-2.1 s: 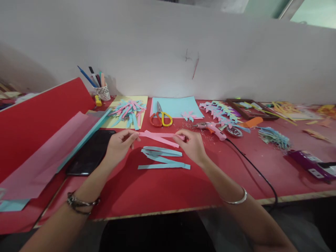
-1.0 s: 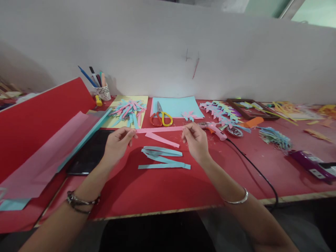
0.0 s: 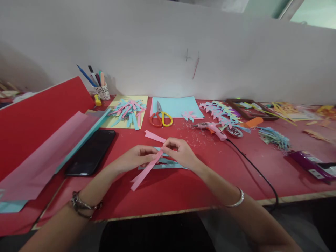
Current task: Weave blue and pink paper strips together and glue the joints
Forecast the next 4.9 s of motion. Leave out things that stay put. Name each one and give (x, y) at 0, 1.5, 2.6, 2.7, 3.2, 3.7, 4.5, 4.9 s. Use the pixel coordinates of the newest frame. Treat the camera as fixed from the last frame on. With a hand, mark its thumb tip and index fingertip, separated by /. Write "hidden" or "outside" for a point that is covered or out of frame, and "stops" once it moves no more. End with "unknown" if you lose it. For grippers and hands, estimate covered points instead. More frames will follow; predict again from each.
pink paper strip: (149, 167) (140, 153) (144, 148) (146, 146) (145, 149) (137, 145) (131, 147) (137, 139)
blue paper strip: (168, 161) (174, 124) (163, 135) (159, 142) (158, 144) (158, 141) (157, 139) (158, 138)
left hand: (159, 158)/(161, 159) (144, 133)/(142, 148) (142, 134)/(140, 140) (141, 134)/(140, 138) (140, 133)/(144, 136) (141, 133)/(142, 137) (140, 130)/(137, 133) (133, 129)/(135, 129)
right hand: (161, 149)/(164, 152) (181, 129)/(179, 127) (170, 144)/(171, 154) (167, 150)/(170, 160) (167, 153)/(171, 165) (167, 150)/(166, 158) (169, 150)/(168, 160) (171, 149)/(169, 160)

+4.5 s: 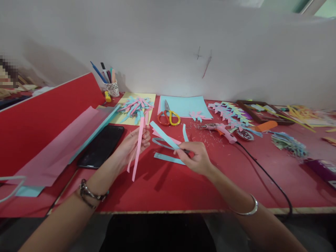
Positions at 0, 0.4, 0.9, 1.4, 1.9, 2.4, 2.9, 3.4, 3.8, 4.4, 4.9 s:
pink paper strip: (140, 143) (146, 137) (144, 127) (149, 128) (144, 126) (147, 119) (147, 120) (153, 135) (155, 137) (169, 141) (168, 141)
blue paper strip: (166, 138) (167, 137) (168, 136) (165, 140) (168, 140) (164, 146) (167, 142) (168, 143) (173, 149) (176, 147) (176, 147)
left hand: (150, 128)/(147, 130) (142, 126)/(144, 126) (144, 129)/(147, 126) (146, 129)/(149, 126) (144, 129)/(149, 126) (149, 131)/(148, 120) (147, 132)/(146, 116) (154, 136)/(153, 118) (159, 141)/(159, 126) (168, 150)/(165, 145) (162, 145)/(163, 146)
right hand: (178, 149)/(177, 159) (181, 148)/(178, 159) (181, 147)/(179, 158) (177, 149)/(179, 160) (178, 149)/(180, 158) (173, 153)/(177, 164) (177, 143)/(176, 156) (172, 148)/(175, 145) (169, 151)/(162, 148) (170, 147)/(165, 146) (170, 147)/(169, 141)

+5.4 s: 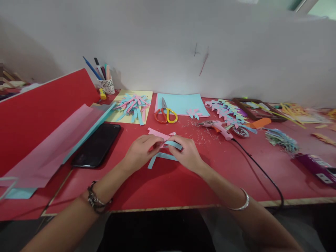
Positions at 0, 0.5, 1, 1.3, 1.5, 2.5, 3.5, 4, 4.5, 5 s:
pink paper strip: (168, 137) (155, 133) (149, 135) (156, 143) (149, 137) (154, 133) (156, 131) (166, 132) (167, 127) (160, 132)
blue paper strip: (171, 144) (155, 129) (155, 135) (152, 130) (153, 137) (131, 127) (163, 135) (167, 131) (161, 126) (153, 140)
left hand: (159, 144)/(164, 143) (145, 131)/(146, 131) (147, 131)/(149, 134) (148, 130)/(148, 133) (147, 129)/(146, 133) (144, 124)/(140, 130) (161, 137)/(159, 137) (157, 132)/(163, 142) (158, 137)/(163, 149) (160, 137)/(163, 140)
right hand: (169, 146)/(165, 145) (170, 136)/(168, 130) (157, 135)/(157, 134) (154, 139)/(157, 130) (151, 135)/(158, 131) (169, 142)/(169, 145) (164, 141)/(157, 133) (168, 129)/(162, 129) (171, 118)/(171, 122) (157, 130)/(157, 135)

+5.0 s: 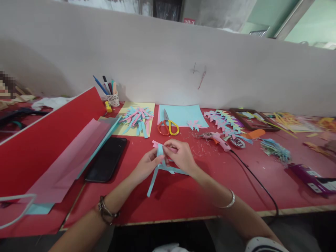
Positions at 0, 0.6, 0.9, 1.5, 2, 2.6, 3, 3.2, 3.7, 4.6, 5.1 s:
pink paper strip: (165, 148) (162, 148) (162, 147) (159, 146) (178, 150) (182, 151) (175, 152) (178, 152) (182, 156) (188, 156) (187, 157)
blue paper strip: (159, 155) (153, 157) (152, 157) (153, 158) (160, 155) (165, 154) (164, 156) (163, 161) (164, 163) (169, 165) (167, 165)
left hand: (166, 155)/(167, 155) (159, 146)/(158, 157) (158, 146)/(159, 156) (161, 149)/(156, 164) (161, 151)/(161, 165) (157, 146)/(164, 148) (173, 156)/(167, 164) (169, 159)/(162, 168) (172, 173)/(170, 169) (99, 164)/(99, 158) (98, 168)/(93, 156)
right hand: (163, 147)/(163, 151) (162, 146)/(164, 152) (164, 147)/(165, 152) (157, 146)/(157, 150) (168, 137)/(171, 144) (173, 139)/(177, 146) (169, 145)/(171, 152) (171, 144)/(173, 150) (170, 145)/(173, 151) (178, 146)/(181, 152) (177, 147)/(180, 152)

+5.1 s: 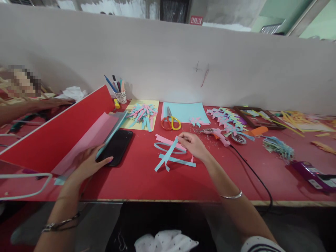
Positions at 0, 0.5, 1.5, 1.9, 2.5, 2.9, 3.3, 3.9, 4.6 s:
pink paper strip: (186, 147) (177, 144) (173, 141) (172, 142) (189, 153) (188, 154) (187, 155) (181, 149) (189, 153)
blue paper strip: (168, 153) (163, 155) (162, 148) (161, 148) (164, 147) (165, 142) (163, 143) (168, 144) (164, 147)
left hand: (109, 154)/(104, 145) (119, 140)/(118, 133) (170, 138)/(167, 146) (167, 139)/(168, 144) (158, 154)/(158, 161) (110, 158)/(112, 155) (127, 154)/(128, 144) (163, 148)/(167, 147) (136, 157)/(137, 165)
right hand: (177, 138)/(179, 143) (170, 142)/(172, 148) (170, 138)/(172, 144) (170, 141)/(171, 146) (179, 135)/(181, 140) (177, 135)/(179, 141) (175, 137)/(177, 142) (174, 137)/(176, 142) (180, 139)/(182, 143)

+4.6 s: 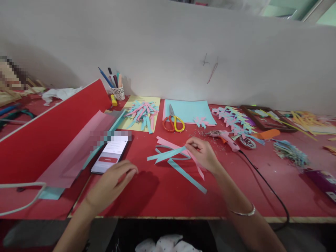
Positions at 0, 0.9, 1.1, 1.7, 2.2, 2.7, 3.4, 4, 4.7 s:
pink paper strip: (196, 162) (196, 164) (197, 164) (196, 165) (176, 149) (181, 151) (179, 150) (174, 151) (182, 148)
left hand: (134, 168)/(135, 176) (117, 152)/(119, 145) (115, 153)/(118, 154) (116, 155)/(121, 150) (177, 154)/(176, 146) (171, 151)/(168, 162) (168, 150)/(163, 161) (171, 149)/(165, 160) (168, 156)/(167, 166)
right hand: (185, 145)/(187, 150) (185, 146)/(187, 152) (185, 146)/(187, 152) (184, 147)/(186, 152) (171, 149)/(174, 156) (172, 150)/(173, 151) (171, 149)/(172, 152) (171, 149)/(173, 153) (177, 142)/(182, 150)

